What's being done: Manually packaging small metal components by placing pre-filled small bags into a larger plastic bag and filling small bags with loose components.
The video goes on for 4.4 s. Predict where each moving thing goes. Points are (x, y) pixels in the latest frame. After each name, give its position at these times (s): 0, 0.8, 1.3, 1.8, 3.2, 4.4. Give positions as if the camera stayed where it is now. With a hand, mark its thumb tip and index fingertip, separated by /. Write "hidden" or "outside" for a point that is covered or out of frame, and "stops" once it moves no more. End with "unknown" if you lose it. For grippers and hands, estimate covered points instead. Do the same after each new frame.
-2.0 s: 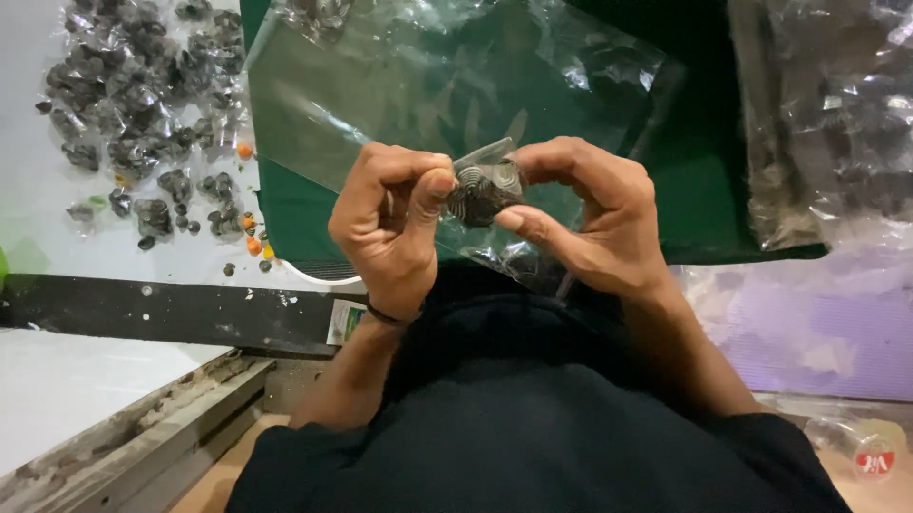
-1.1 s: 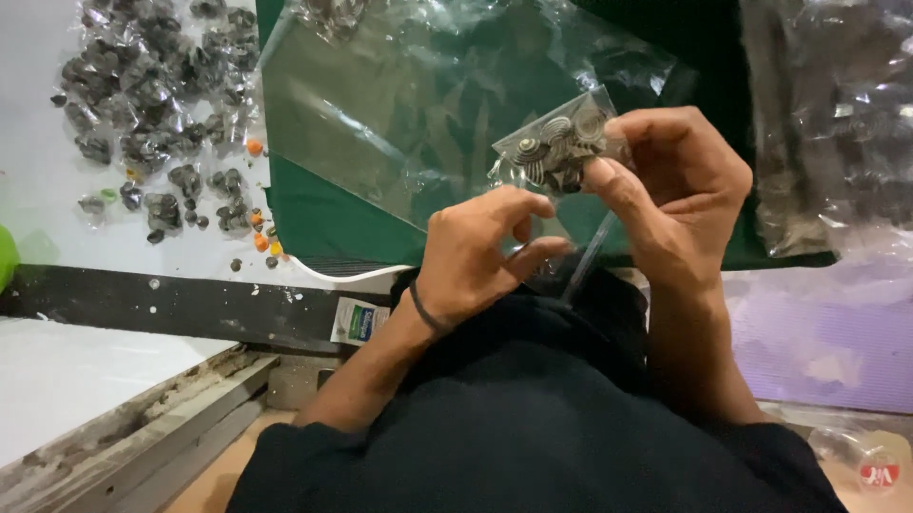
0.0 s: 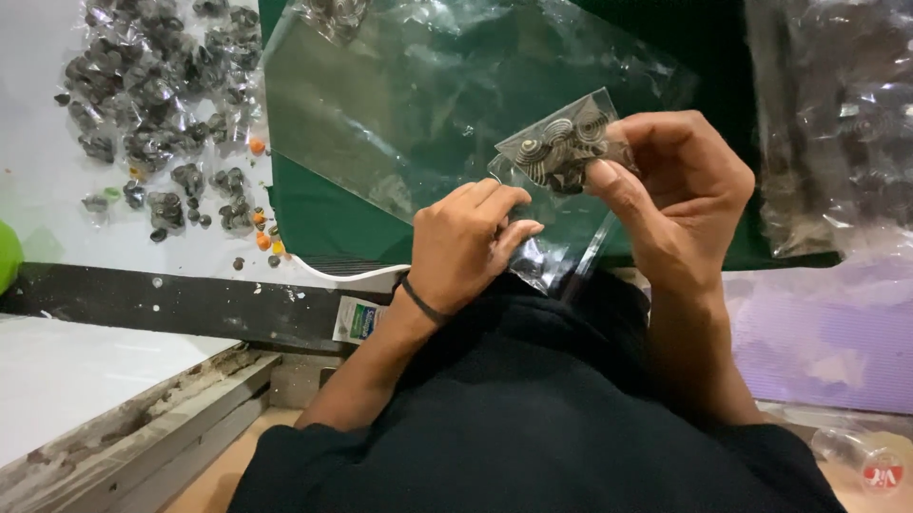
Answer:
small clear bag of metal components: (562, 145) (563, 143) (560, 144) (562, 143) (568, 144) (635, 117)
left hand: (540, 222)/(522, 207) (540, 216)/(521, 212) (540, 218)/(520, 208) (541, 208)/(524, 207) outside/(481, 501) (565, 253)/(546, 239)
right hand: (593, 161)/(613, 139) (592, 160)/(611, 136) (589, 161)/(608, 135) (587, 159)/(609, 136) (596, 154)/(616, 136) (664, 131)/(687, 116)

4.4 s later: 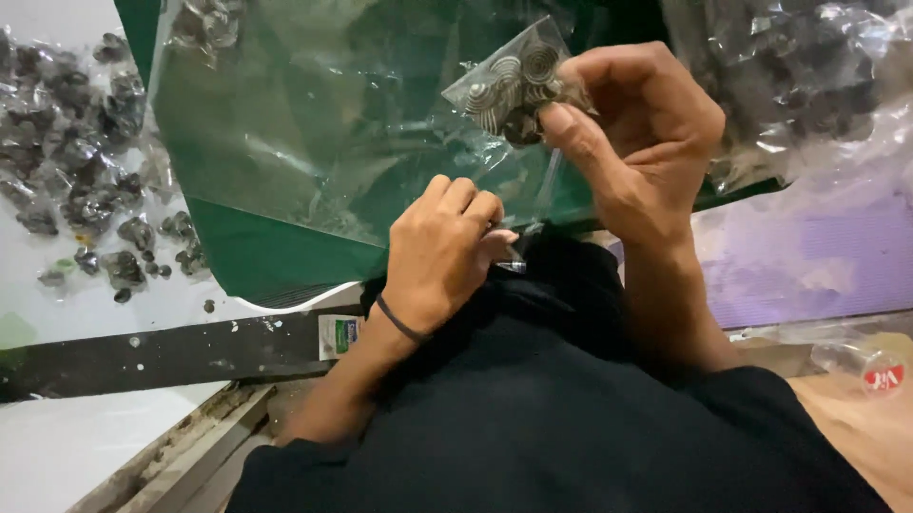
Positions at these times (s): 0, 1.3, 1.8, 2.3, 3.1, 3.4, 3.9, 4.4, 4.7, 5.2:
small clear bag of metal components: (516, 90) (489, 161) (381, 180) (296, 149) (273, 148) (283, 133) (268, 123) (276, 125) stops
large clear plastic bag: (374, 107) (388, 111) (346, 136) (345, 161) (437, 139) (469, 137) (455, 134) (447, 138) stops
left hand: (510, 233)/(485, 224) (509, 226)/(499, 223) (502, 274)/(488, 267) (517, 333)/(508, 310) (438, 260)/(428, 230) (302, 170)/(237, 116) (345, 180)/(239, 117) (344, 172)/(239, 115) (345, 175)/(251, 112) (347, 179)/(307, 115)
right hand: (548, 99)/(570, 77) (517, 178)/(508, 153) (464, 246)/(404, 189) (366, 200)/(296, 161) (342, 156)/(270, 135) (333, 149)/(272, 101) (340, 176)/(285, 113) (443, 204)/(404, 127) (512, 204)/(494, 130) (555, 221)/(542, 144)

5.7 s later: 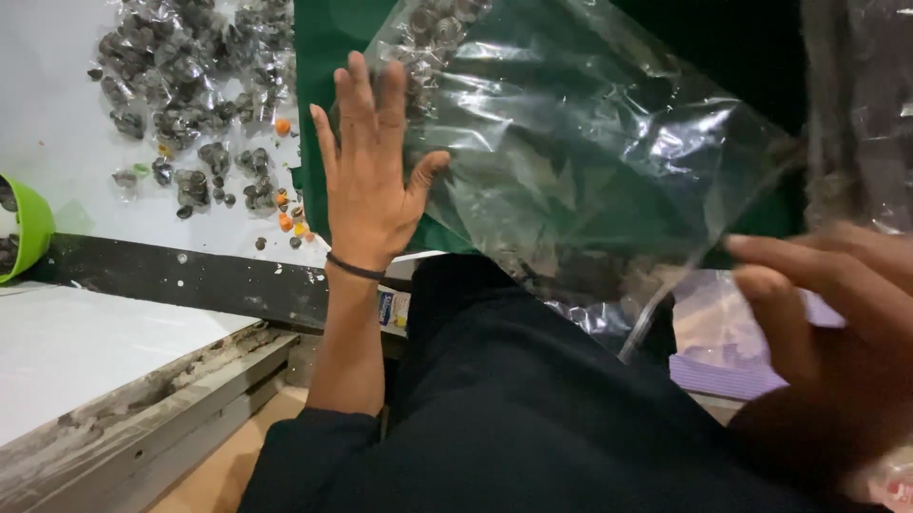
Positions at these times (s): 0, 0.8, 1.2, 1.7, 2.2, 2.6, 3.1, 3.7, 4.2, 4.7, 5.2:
small clear bag of metal components: hidden hidden hidden (247, 120) (245, 123) (232, 128) (212, 145) (136, 133) (201, 87) (481, 119) (534, 149)
left hand: (450, 162)/(393, 74) (275, 167)/(271, 164) (266, 135)/(231, 126) (249, 117)/(229, 103) (262, 123)/(237, 118) (250, 128)/(222, 121) (219, 123)/(200, 132) (109, 117)/(116, 122) (182, 81)/(193, 76) (473, 137)/(453, 96) (542, 178)/(498, 83)
right hand: (734, 263)/(728, 243) (577, 200)/(581, 205) (563, 210)/(574, 212) (545, 209)/(556, 211) (553, 201)/(563, 197) (556, 202)/(567, 197) (556, 203)/(565, 197) (554, 198)/(564, 196) (554, 196)/(562, 194) (542, 202)/(595, 101) (562, 166)/(574, 133)

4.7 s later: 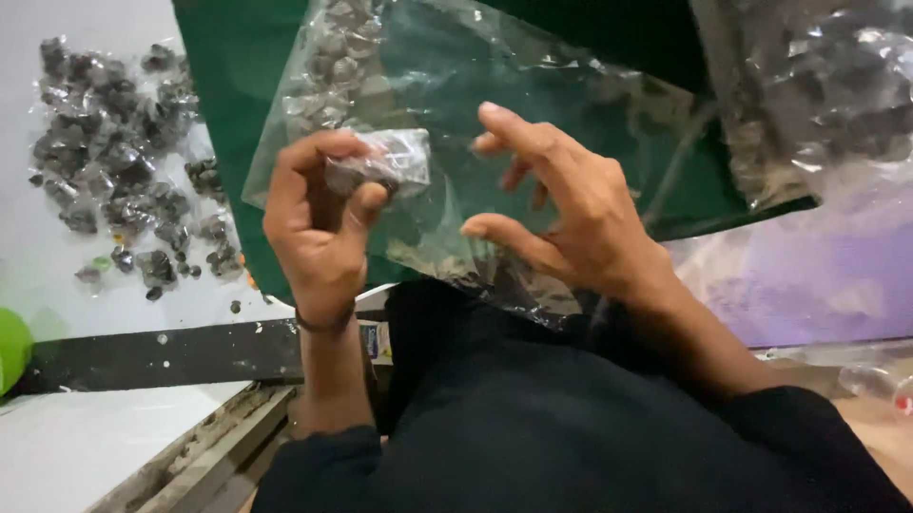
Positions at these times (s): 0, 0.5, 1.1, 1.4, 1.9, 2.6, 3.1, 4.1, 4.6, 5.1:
small clear bag of metal components: (381, 161) (443, 177) (450, 162) (453, 171) (470, 198) (466, 202) (470, 240) (464, 261) (498, 234) (494, 201)
left hand: (376, 182)/(350, 144) (462, 201)/(394, 119) (457, 182)/(450, 161) (433, 169)/(443, 164) (422, 173)/(437, 142) (448, 187)/(439, 158) (439, 222)/(458, 223) (378, 208)/(390, 199) (470, 232)/(477, 202) (491, 216)/(494, 214)
right hand: (466, 225)/(485, 121) (472, 189)/(475, 156) (469, 165)/(476, 144) (472, 173)/(472, 162) (489, 174)/(490, 161) (498, 170)/(486, 121) (491, 225)/(502, 201) (494, 242)/(477, 246) (520, 221)/(516, 219) (511, 218)/(522, 196)

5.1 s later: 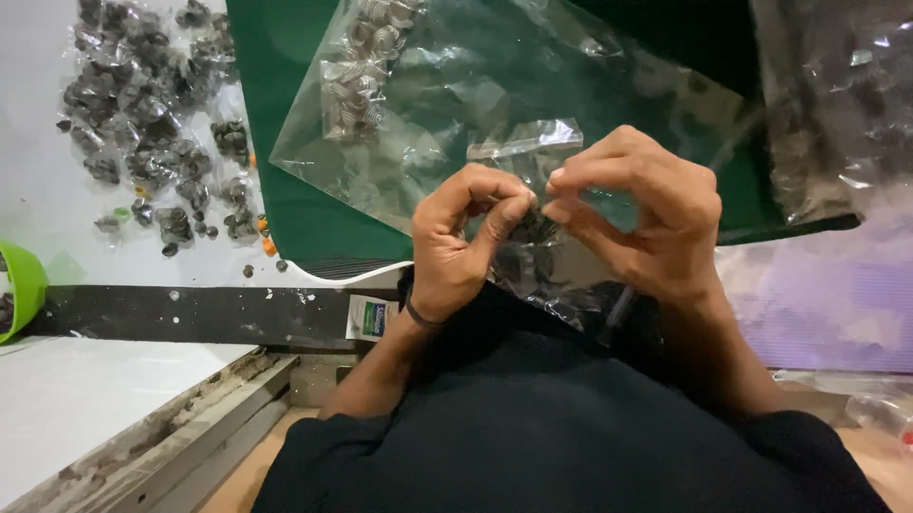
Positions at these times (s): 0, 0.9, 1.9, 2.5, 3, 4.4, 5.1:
large clear plastic bag: (514, 138) (514, 138) (514, 138) (514, 138) (514, 138) (510, 140) (534, 132)
small clear bag of metal components: (528, 185) (517, 153) (501, 208) (330, 181) (338, 157) (324, 178) (311, 191)
left hand: (522, 201)/(525, 200) (500, 190)/(483, 156) (497, 203)/(486, 185) (334, 159)/(292, 120) (377, 122)/(314, 98) (355, 163)/(287, 123) (341, 164)/(297, 162)
right hand: (543, 205)/(558, 182) (520, 200)/(537, 146) (517, 196)/(521, 189) (511, 180)/(521, 177) (506, 187)/(517, 184) (733, 132)/(738, 141) (663, 193)/(678, 179)

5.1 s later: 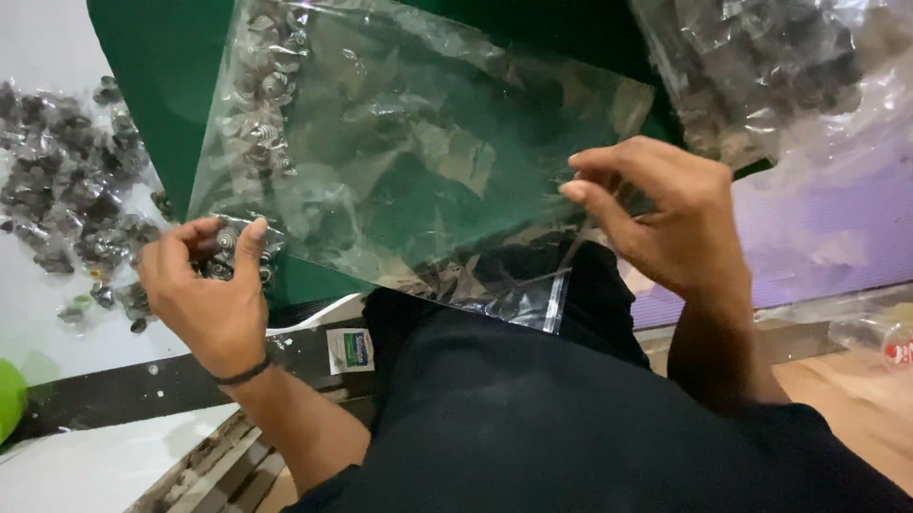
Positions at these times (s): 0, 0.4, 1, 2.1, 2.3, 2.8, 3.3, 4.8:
large clear plastic bag: (425, 154) (419, 157) (419, 157) (412, 157) (416, 159) (405, 170) (395, 167) (408, 161)
small clear bag of metal components: (237, 251) (217, 260) (458, 202) (557, 190) (510, 185) (417, 138) (371, 142) (371, 86)
left hand: (260, 218)/(217, 226) (233, 223)/(192, 243) (433, 224)/(419, 204) (460, 187)/(455, 193) (481, 196)/(472, 194) (483, 220)/(479, 210) (500, 232)/(494, 216) (388, 212)/(326, 147)
right hand: (565, 186)/(576, 170) (547, 180)/(561, 169) (479, 222)/(476, 183) (567, 185)/(585, 177) (520, 204)/(526, 184) (484, 142)/(468, 90) (416, 202)/(383, 155) (387, 191)/(364, 114)

